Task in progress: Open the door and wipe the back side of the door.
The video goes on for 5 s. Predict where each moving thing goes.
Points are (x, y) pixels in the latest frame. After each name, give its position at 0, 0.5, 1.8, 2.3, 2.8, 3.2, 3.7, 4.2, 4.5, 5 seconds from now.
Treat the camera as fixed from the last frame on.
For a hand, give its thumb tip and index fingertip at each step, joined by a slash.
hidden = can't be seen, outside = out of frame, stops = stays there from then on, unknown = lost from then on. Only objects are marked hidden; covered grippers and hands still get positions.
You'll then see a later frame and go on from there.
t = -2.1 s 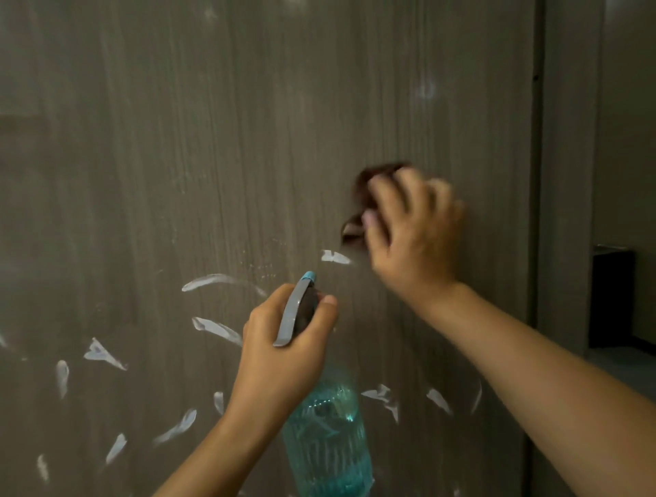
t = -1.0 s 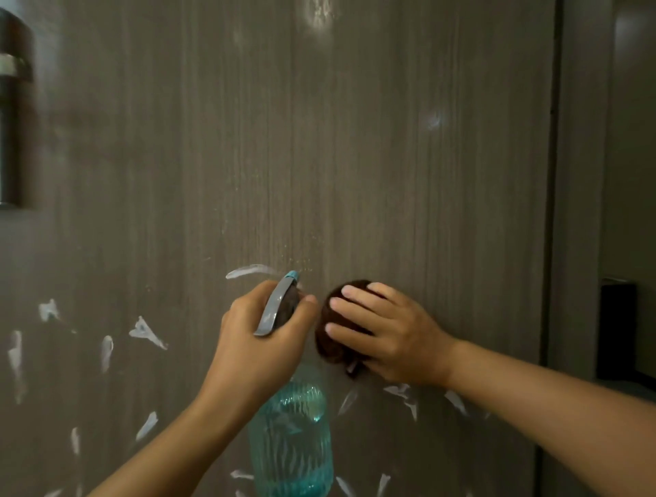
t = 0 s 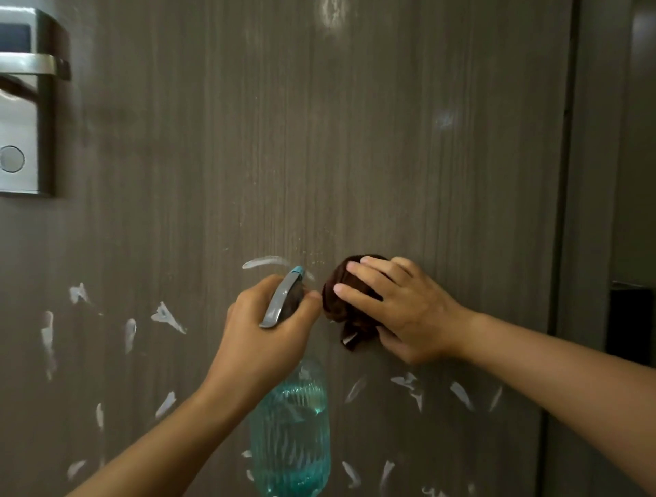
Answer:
teal spray bottle: (290, 398) (319, 423) (328, 413) (333, 397) (339, 384) (338, 384) (312, 401) (268, 401) (275, 388) (211, 465)
dark brown cloth: (351, 299) (365, 301) (443, 256) (434, 241) (405, 292) (413, 252) (382, 237) (381, 203) (378, 202) (304, 310)
left hand: (318, 287)/(309, 306) (342, 308)/(341, 321) (339, 298)/(349, 316) (346, 291)/(349, 311) (351, 282)/(358, 302) (350, 285)/(354, 307) (322, 299)/(327, 316) (289, 295)/(281, 322) (297, 291)/(282, 317) (244, 351)/(232, 376)
right hand: (380, 324)/(343, 281) (343, 312)/(357, 252) (413, 253)/(435, 209) (423, 250)/(445, 215) (394, 309)/(381, 278) (397, 269)/(403, 227) (366, 246)/(373, 211) (366, 205)/(380, 177) (366, 205)/(378, 174) (302, 326)/(290, 290)

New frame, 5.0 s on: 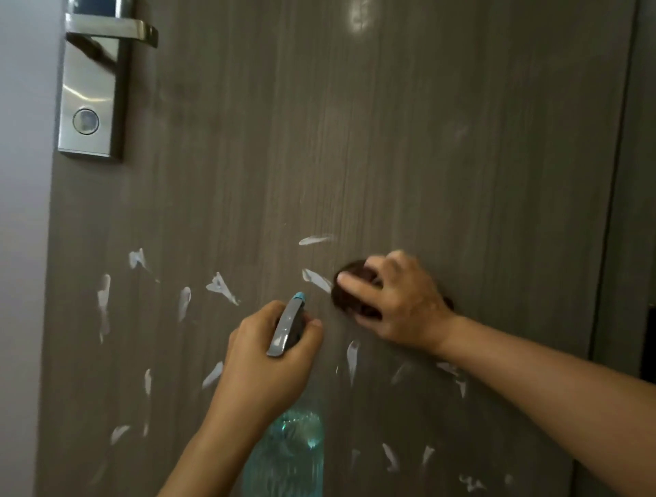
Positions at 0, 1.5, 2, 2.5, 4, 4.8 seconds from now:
teal spray bottle: (288, 422) (235, 426) (232, 412) (237, 403) (143, 410) (95, 418)
dark brown cloth: (357, 289) (312, 235) (327, 213) (297, 257) (243, 235) (216, 221)
left hand: (315, 317)/(303, 340) (258, 310)/(246, 335) (247, 305)/(238, 333) (250, 302)/(239, 326) (167, 291)/(151, 323) (116, 303)/(104, 326)
right hand: (353, 305)/(345, 268) (308, 255)/(301, 220) (319, 222)/(322, 190) (284, 269)/(285, 237) (228, 242)/(237, 215) (207, 227)/(214, 204)

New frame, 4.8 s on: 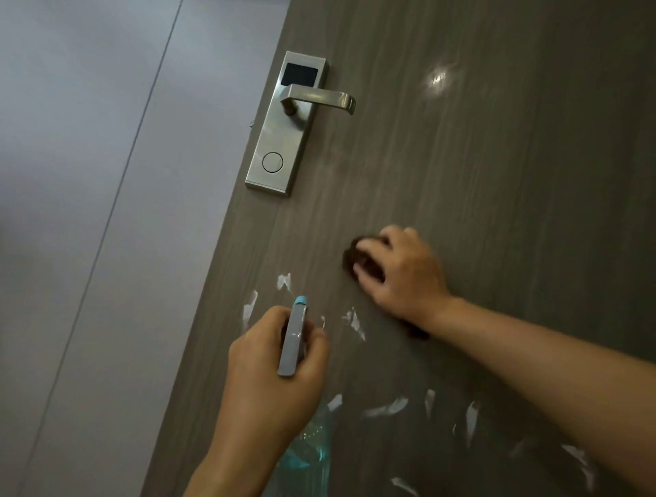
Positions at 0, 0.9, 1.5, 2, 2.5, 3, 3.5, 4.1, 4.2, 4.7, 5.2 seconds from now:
teal spray bottle: (303, 432) (310, 449) (303, 464) (274, 469) (237, 453) (232, 452) (239, 457) (227, 462) (228, 462) (174, 457) (166, 455)
dark brown cloth: (366, 261) (366, 348) (364, 313) (349, 324) (284, 278) (288, 282) (320, 315) (307, 368) (301, 323) (249, 323) (266, 292)
left hand: (317, 327)/(308, 346) (330, 336)/(320, 357) (324, 349)/(313, 369) (292, 357)/(280, 379) (255, 348)/(246, 362) (253, 342)/(243, 356) (262, 344)/(251, 359) (254, 348)/(241, 364) (254, 347)/(242, 361) (205, 344)/(193, 360) (195, 338)/(185, 354)
right hand: (358, 266)/(365, 246) (359, 353)/(365, 331) (356, 317)/(365, 297) (341, 328)/(350, 307) (276, 286)/(290, 267) (279, 290)/(291, 271) (312, 321)/(324, 301) (299, 376)/(308, 354) (292, 325)/(305, 307) (248, 331)/(256, 307) (256, 292)/(271, 274)

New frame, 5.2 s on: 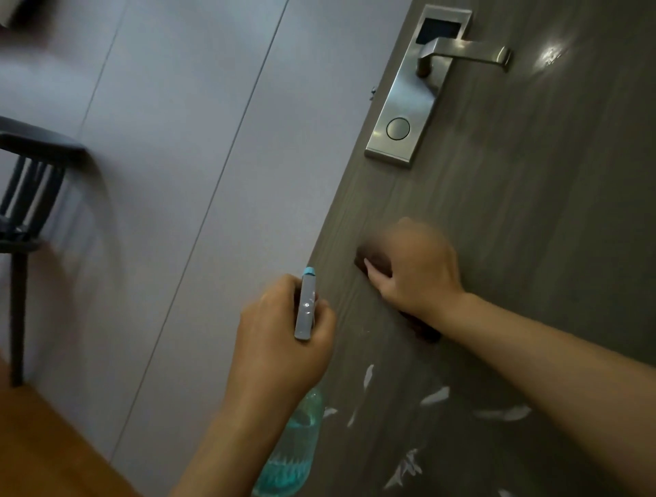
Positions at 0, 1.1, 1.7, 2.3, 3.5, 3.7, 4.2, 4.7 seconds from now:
teal spray bottle: (298, 408) (319, 416) (335, 424) (431, 463) outside outside outside outside
dark brown cloth: (376, 266) (390, 285) (400, 337) (527, 460) outside outside outside outside
left hand: (323, 300)/(316, 314) (348, 303)/(337, 319) (363, 314)/(351, 333) (455, 352)/(440, 372) outside outside outside outside
right hand: (367, 264)/(383, 248) (376, 282)/(385, 265) (389, 340)/(398, 321) (500, 439)/(496, 419) outside outside outside outside

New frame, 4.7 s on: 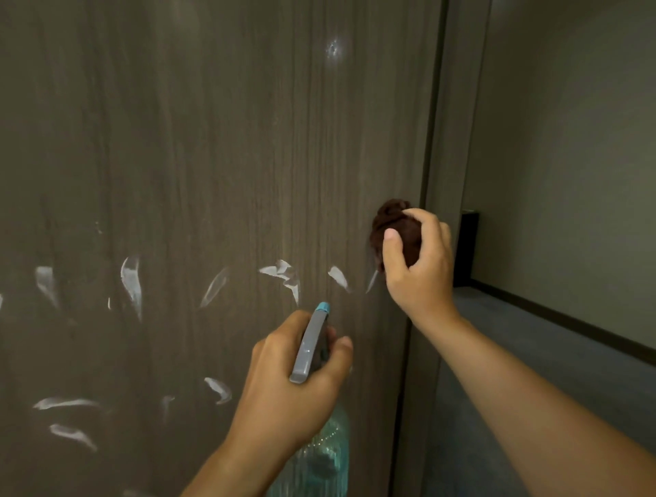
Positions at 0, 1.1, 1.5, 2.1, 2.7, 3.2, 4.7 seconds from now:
teal spray bottle: (318, 436) (273, 448) (251, 447) (228, 438) (216, 457) (189, 453) (156, 466)
dark brown cloth: (397, 235) (336, 291) (343, 307) (313, 279) (356, 221) (270, 299) (285, 271)
left hand: (346, 335)/(333, 351) (305, 334)/(292, 349) (285, 328)/(273, 345) (263, 329)/(252, 343) (255, 340)/(237, 360) (225, 334)/(211, 353) (196, 339)/(183, 359)
right hand: (392, 232)/(402, 215) (324, 299)/(332, 270) (329, 315)/(339, 290) (296, 285)/(313, 251) (341, 229)/(363, 197) (256, 306)/(271, 273) (269, 275)/(287, 250)

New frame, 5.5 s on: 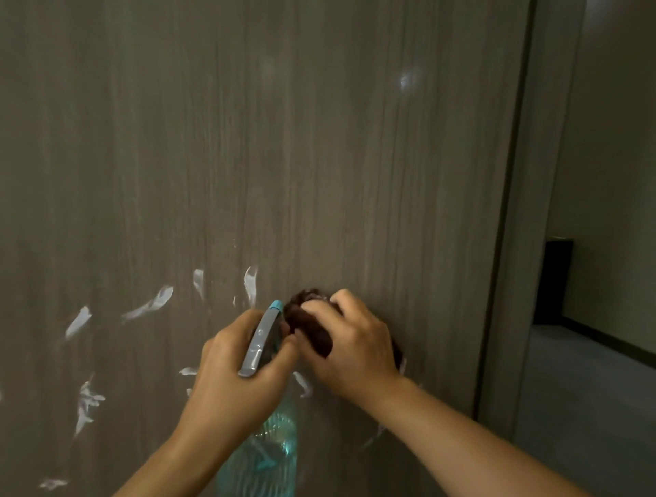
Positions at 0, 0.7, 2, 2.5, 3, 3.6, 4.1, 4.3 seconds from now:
teal spray bottle: (264, 428) (289, 429) (250, 397) (256, 407) (253, 415) (245, 421) (227, 422) (202, 436)
dark brown cloth: (313, 321) (354, 278) (295, 296) (308, 317) (385, 257) (348, 327) (338, 292) (314, 318)
left hand: (292, 337)/(281, 351) (319, 333)/(308, 343) (268, 309)/(261, 307) (278, 318)/(266, 320) (284, 316)/(266, 325) (276, 325)/(263, 336) (256, 324)/(246, 332) (240, 333)/(228, 342)
right hand: (298, 327)/(305, 309) (344, 255)/(381, 241) (295, 290)/(314, 279) (300, 361)/(279, 275) (356, 257)/(381, 241) (333, 350)/(343, 310) (312, 311)/(321, 274) (293, 333)/(300, 308)

